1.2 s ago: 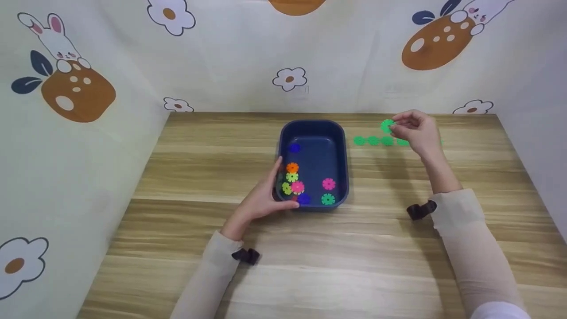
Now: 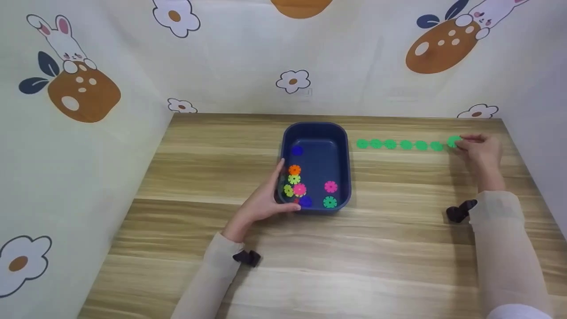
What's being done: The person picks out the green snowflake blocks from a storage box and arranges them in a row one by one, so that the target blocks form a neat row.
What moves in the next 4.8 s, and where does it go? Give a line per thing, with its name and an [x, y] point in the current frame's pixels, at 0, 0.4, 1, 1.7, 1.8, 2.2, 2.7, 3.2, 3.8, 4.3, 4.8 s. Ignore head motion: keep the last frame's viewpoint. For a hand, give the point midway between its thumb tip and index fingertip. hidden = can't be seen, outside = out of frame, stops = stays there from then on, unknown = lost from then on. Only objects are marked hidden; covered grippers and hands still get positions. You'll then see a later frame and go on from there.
green snowflake block: [330, 203] [330, 203] [330, 203] [330, 203] [330, 203] [330, 203] [330, 203] [326, 204] [322, 204] [313, 194] [323, 173]

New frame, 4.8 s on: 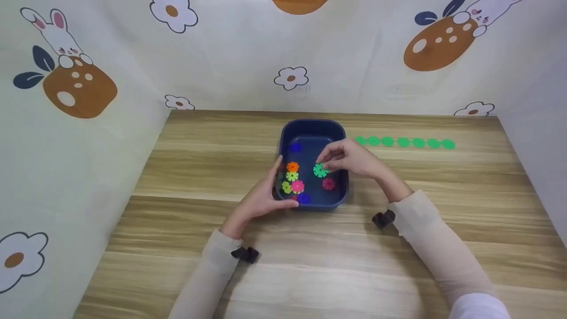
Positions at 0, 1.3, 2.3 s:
green snowflake block: [321, 170] [404, 126] hidden
right hand: [317, 168] [404, 124] unknown

